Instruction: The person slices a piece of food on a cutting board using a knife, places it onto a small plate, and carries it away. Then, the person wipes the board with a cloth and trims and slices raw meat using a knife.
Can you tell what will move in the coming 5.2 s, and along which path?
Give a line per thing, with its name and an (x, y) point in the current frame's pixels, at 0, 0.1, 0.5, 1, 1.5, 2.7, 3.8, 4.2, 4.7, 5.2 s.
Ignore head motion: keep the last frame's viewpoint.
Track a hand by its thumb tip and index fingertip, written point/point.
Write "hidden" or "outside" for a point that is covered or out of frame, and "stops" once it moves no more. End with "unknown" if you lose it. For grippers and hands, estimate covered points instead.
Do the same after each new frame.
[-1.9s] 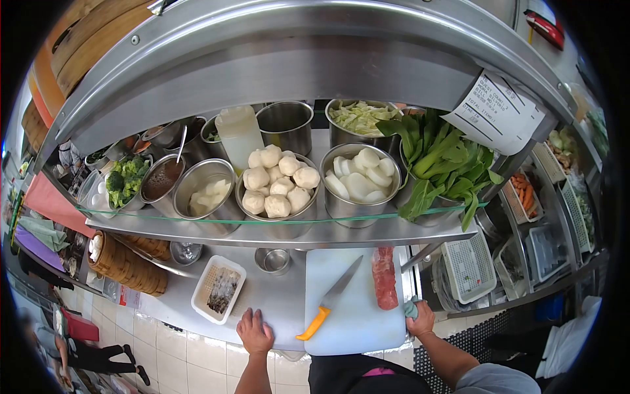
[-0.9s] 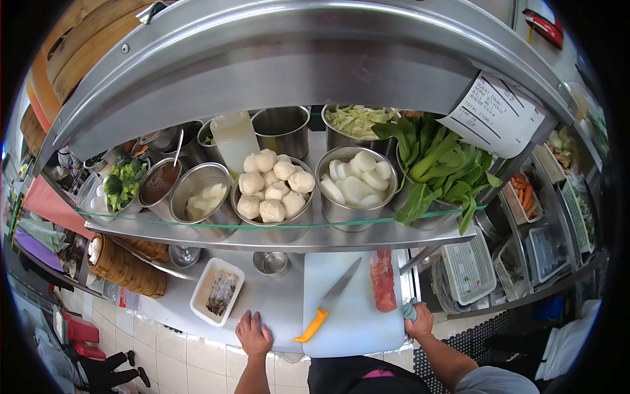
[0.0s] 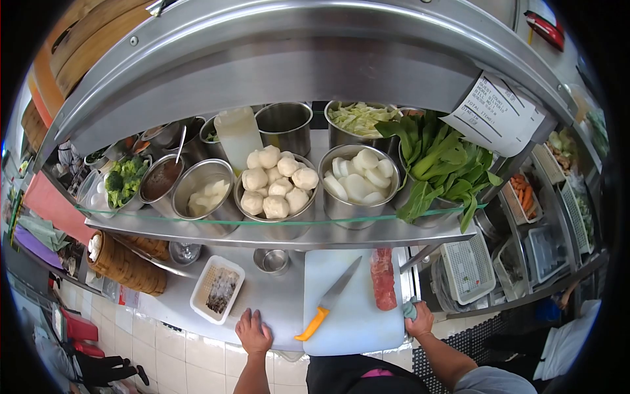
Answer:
teal cloth: (409, 310) (409, 310) (415, 313) (303, 300) (227, 232) (254, 333) (410, 308) (411, 307) (415, 309) (426, 303)
empty shallow steel bowl: (184, 251) (184, 251) (184, 251) (184, 251) (178, 259) (300, 240) (301, 233) stops
small steel cup: (271, 260) (271, 260) (271, 260) (271, 260) (271, 260) (271, 260) (262, 252) (256, 246) stops
clear plastic container: hidden hidden hidden hidden hidden hidden hidden hidden (278, 355) (285, 340)
left hand: (264, 323)/(256, 310) (263, 323)/(256, 309) (262, 323)/(254, 310) (227, 321)/(224, 312) (184, 280)/(179, 274) (271, 245)/(270, 236) (261, 262)/(257, 256) (302, 312)/(303, 306) (273, 366)/(275, 364) (294, 352)/(301, 354)
right hand: (409, 314)/(412, 303) (408, 314)/(411, 302) (416, 312)/(415, 305) (300, 302)/(300, 288) (225, 228)/(229, 219) (252, 346)/(247, 336) (408, 319)/(407, 308) (408, 318)/(408, 306) (414, 312)/(416, 296) (421, 313)/(418, 297)

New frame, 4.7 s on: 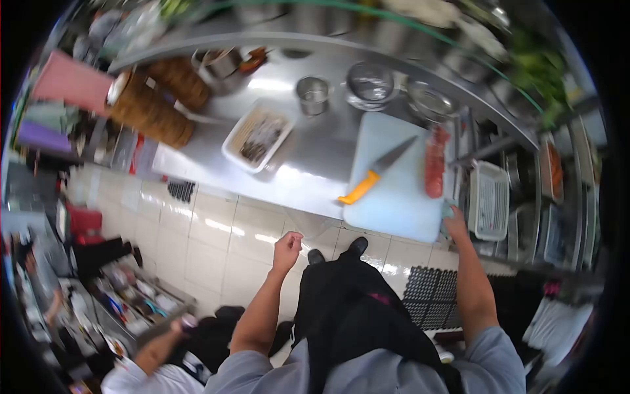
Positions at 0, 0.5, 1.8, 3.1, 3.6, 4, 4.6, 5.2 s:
knife with yellow handle: (377, 169) (377, 169) (377, 169) (387, 206) (354, 216) (349, 239) (376, 216) (382, 206)
long piece of raw meat: (434, 163) (434, 163) (434, 163) (434, 163) (434, 163) (433, 158) (403, 196) (405, 196)
teal cloth: (446, 214) (458, 211) (457, 217) (398, 211) (451, 194) stops
left hand: (298, 235)/(300, 234) (311, 230)/(316, 234) (298, 229)/(295, 225) (375, 242)/(382, 224) (347, 255)/(349, 237) (358, 256)/(350, 239) (380, 228)/(369, 237) (388, 214)/(378, 225)
right hand: (445, 217)/(450, 202) (453, 218)/(454, 202) (452, 221)/(458, 207) (403, 206)/(396, 196) (446, 192)/(462, 178) (427, 179)/(448, 156) (421, 216)/(427, 199) (423, 217)/(426, 201)

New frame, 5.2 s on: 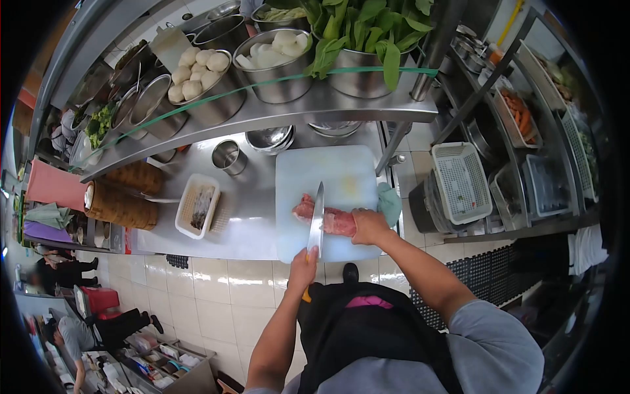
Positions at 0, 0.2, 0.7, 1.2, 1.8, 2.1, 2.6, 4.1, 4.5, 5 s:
knife with yellow handle: (315, 236) (314, 234) (315, 239) (323, 231) (295, 229) (300, 239) (315, 244) (327, 245) (309, 258) (304, 256)
left hand: (315, 245)/(313, 256) (312, 244)/(308, 254) (315, 250)/(313, 262) (324, 238)/(322, 252) (297, 238)/(298, 250) (300, 248)/(301, 260) (312, 255)/(311, 268) (323, 259)/(325, 260) (307, 269)/(309, 271) (307, 266)/(308, 259)
right hand: (357, 235)/(357, 217) (356, 234)/(358, 216) (358, 233)/(357, 217) (357, 233)/(357, 216) (340, 233)/(346, 208) (327, 226)/(331, 215) (341, 225)/(343, 220) (329, 201)/(344, 175) (361, 184)/(362, 181) (337, 207)/(340, 204)

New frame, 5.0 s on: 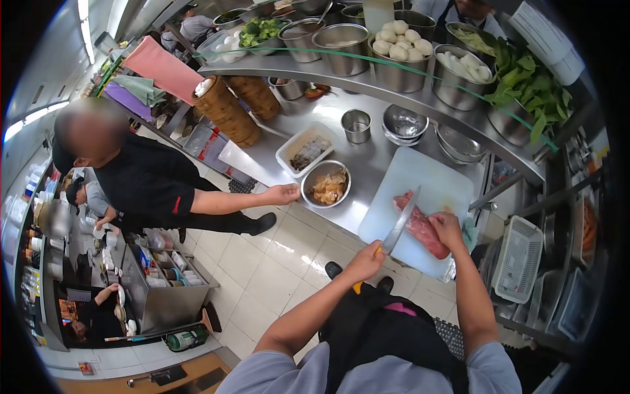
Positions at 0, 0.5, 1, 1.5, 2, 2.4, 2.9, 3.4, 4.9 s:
knife with yellow handle: (391, 239) (382, 204) (369, 179) (369, 179) (369, 179) (369, 179) (392, 192) (388, 205) (388, 235)
long piece of raw meat: (422, 228) (411, 212) (410, 213) (410, 213) (410, 213) (410, 213) (423, 218) (442, 222) (421, 216)
steel bowl of browned food: (326, 185) (326, 185) (333, 178) (328, 169) (364, 96) (361, 99) hidden hidden hidden
left hand: (384, 251)/(386, 246) (384, 229)/(382, 208) (370, 242)/(370, 226) (332, 177)/(331, 158) (259, 226)/(260, 219) (274, 221)/(277, 214) (390, 229)/(388, 204) (381, 231)/(377, 219) (380, 243)/(373, 251)
right hand: (431, 217)/(433, 216) (395, 187)/(398, 184) (347, 190)/(349, 187) (359, 196)/(360, 190) (376, 88)/(377, 95) (390, 124)/(389, 123) (415, 234)/(425, 208) (433, 228)/(426, 216) (433, 233)/(432, 219)

